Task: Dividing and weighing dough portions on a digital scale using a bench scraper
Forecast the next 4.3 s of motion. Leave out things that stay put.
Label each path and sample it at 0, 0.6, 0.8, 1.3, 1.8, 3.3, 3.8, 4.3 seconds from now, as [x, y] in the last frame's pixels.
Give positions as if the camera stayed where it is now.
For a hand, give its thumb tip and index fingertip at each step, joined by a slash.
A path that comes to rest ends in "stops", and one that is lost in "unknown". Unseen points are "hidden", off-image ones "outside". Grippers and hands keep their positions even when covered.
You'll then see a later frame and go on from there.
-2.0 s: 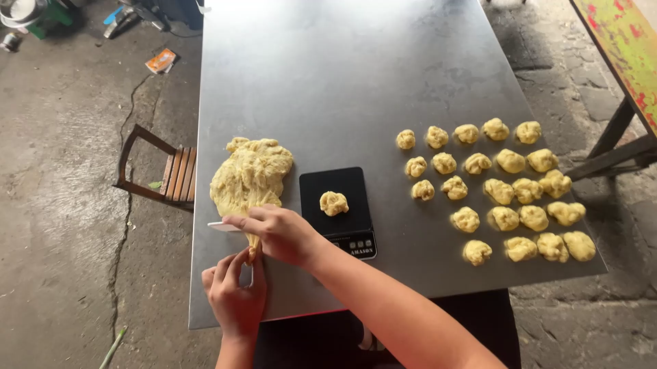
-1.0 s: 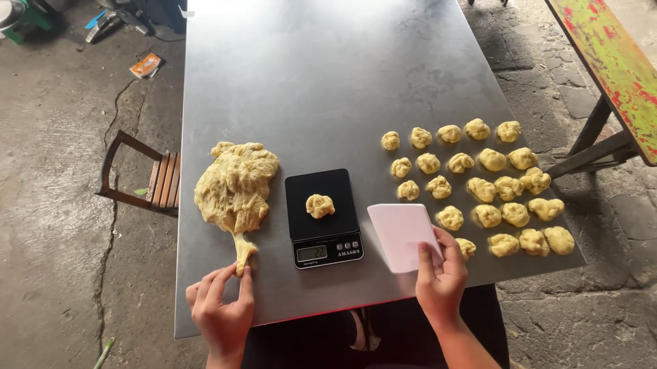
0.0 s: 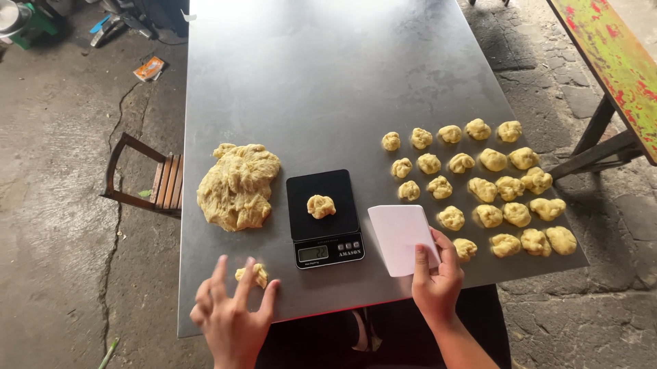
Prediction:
yellow dough piece: [253, 275] [248, 282] [244, 281] [263, 288] [259, 278] [268, 269] [243, 278] [247, 276]
left hand: [273, 284]/[252, 263] [240, 285]/[242, 277] [245, 288]/[228, 267] [254, 288]/[250, 273] [266, 283]/[247, 268] [281, 272]/[261, 252] [229, 284]/[240, 271] [247, 287]/[243, 278]

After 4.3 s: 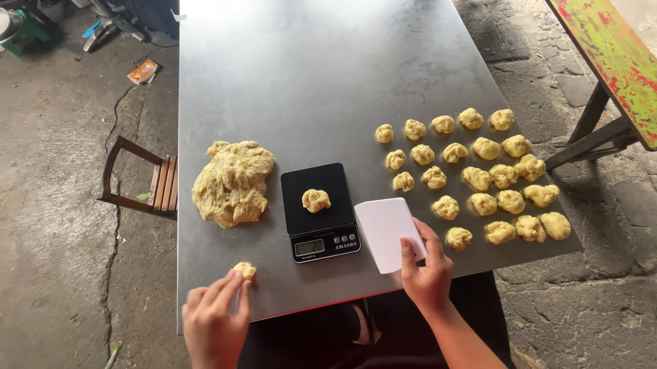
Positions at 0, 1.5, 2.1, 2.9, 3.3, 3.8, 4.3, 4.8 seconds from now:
left hand: [245, 282]/[241, 273] [291, 295]/[249, 262] [265, 275]/[232, 253] [253, 263]/[240, 249] [266, 207]/[265, 213] [279, 224]/[271, 200] [253, 241]/[247, 214] [254, 278]/[242, 267]
right hand: [405, 241]/[417, 224] [407, 243]/[420, 226] [411, 241]/[423, 224] [382, 244]/[398, 224] [397, 266]/[407, 249] [410, 285]/[417, 267] [365, 258]/[373, 227] [312, 206]/[322, 199]

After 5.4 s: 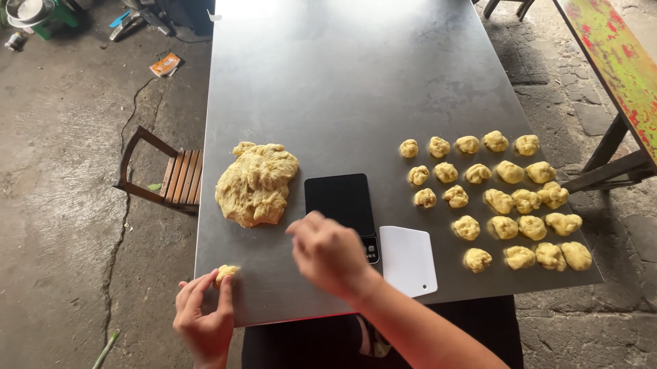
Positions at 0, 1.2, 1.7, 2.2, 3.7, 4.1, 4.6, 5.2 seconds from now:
white plastic bench scraper: [408, 260] [408, 260] [408, 260] [408, 260] [408, 260] [408, 260] [408, 260] [406, 277]
yellow dough ball: hidden [303, 219] [336, 205] [336, 205] [338, 204] [432, 227] stops
yellow dough piece: [227, 274] [234, 276] [234, 276] [237, 277] [246, 272] [245, 273] [245, 274] [259, 274]
left hand: [225, 277]/[216, 273] [239, 277]/[229, 273] [241, 279]/[230, 272] [251, 283]/[218, 267] [251, 274]/[238, 266] [251, 272]/[238, 266] [252, 274]/[239, 268] [262, 278]/[256, 271]
right hand: [297, 242]/[291, 235] [304, 228]/[305, 214] [346, 222]/[359, 196] [403, 296]/[414, 263] [341, 211]/[343, 203] [432, 232]/[438, 227] [430, 236]/[449, 219] [417, 303]/[415, 287]

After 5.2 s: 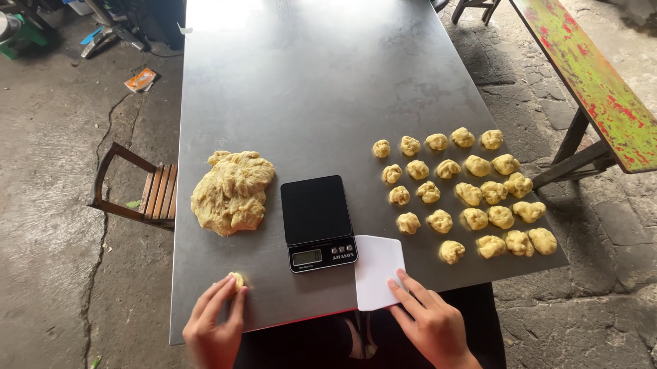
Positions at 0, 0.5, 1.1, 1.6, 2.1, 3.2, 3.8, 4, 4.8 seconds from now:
white plastic bench scraper: [379, 272] [389, 281] [407, 270] [399, 268] [375, 266] [376, 272] [375, 274] [376, 274] [381, 271]
yellow dough piece: [236, 281] [233, 282] [248, 278] [245, 286] [242, 295] [241, 286] [245, 288] [247, 289] [318, 207]
left hand: [240, 285]/[233, 278] [235, 292]/[227, 271] [287, 312]/[257, 278] [272, 295]/[272, 280] [251, 308]/[236, 278] [244, 294]/[224, 274] [259, 306]/[237, 276] [245, 297]/[249, 284] [249, 278]/[236, 260]
right hand: [395, 298]/[392, 282] [423, 296]/[412, 289] [431, 293]/[434, 289] [416, 260]/[421, 246] [390, 264]/[404, 252] [402, 265]/[409, 257] [402, 266]/[407, 259] stops

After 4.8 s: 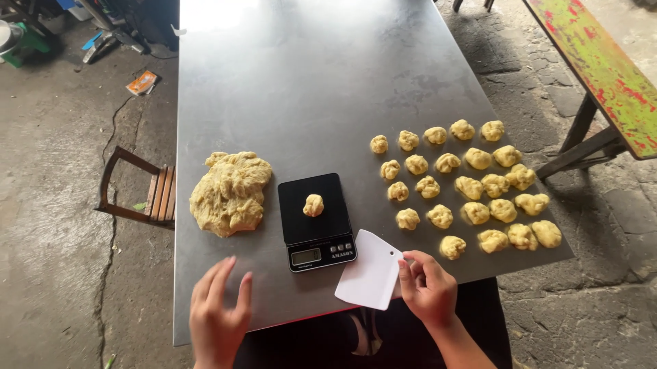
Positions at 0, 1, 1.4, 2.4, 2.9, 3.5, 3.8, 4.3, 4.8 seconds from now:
white plastic bench scraper: [369, 270] [370, 272] [369, 272] [377, 288] [389, 249] [252, 264] [247, 263] [231, 264] [231, 268]
yellow dough piece: [313, 205] [313, 207] [274, 230] [255, 275] [255, 273] [248, 284] [246, 283] [251, 269] [256, 275]
left hand: [246, 277]/[232, 260] [326, 215]/[305, 203] [274, 235]/[265, 229] [259, 286]/[248, 277] [255, 285]/[247, 277] [254, 288]/[241, 278] [252, 288]/[242, 279] [245, 292]/[241, 279] [244, 290]/[244, 286]
right hand: [402, 262]/[406, 257] [406, 267]/[407, 265] [406, 268]/[408, 264] [405, 303]/[392, 297] [409, 255]/[407, 242] [270, 272]/[265, 254] [264, 277]/[259, 257] [258, 286]/[235, 254] [264, 293]/[239, 266]

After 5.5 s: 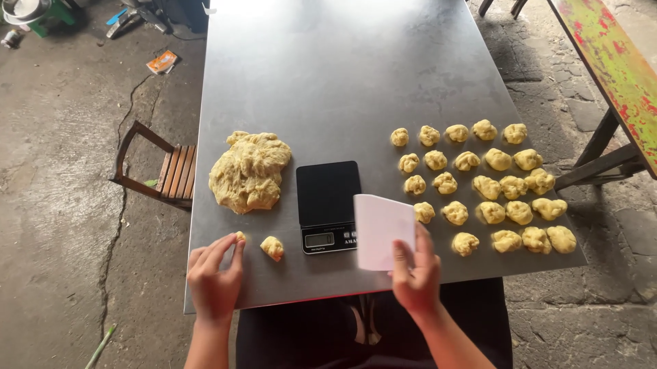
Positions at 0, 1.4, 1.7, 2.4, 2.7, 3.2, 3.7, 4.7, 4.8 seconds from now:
white plastic bench scraper: [384, 233] [418, 241] stops
yellow dough piece: [272, 247] [272, 247] [272, 247] [289, 234] [336, 194] stops
tiny dough scrap: [240, 237] [245, 236] [245, 236] [245, 236] [245, 236] [245, 236] [245, 236] [246, 193] [244, 195]
left hand: [240, 240]/[236, 237] [286, 264]/[257, 236] [285, 268]/[266, 238] [292, 237]/[287, 229] [344, 205]/[336, 189] [250, 269]/[212, 250] [250, 252]/[225, 237] [246, 199]/[245, 192] [244, 206]/[244, 197]
right hand: [397, 245]/[408, 221] [427, 257]/[442, 243] stops

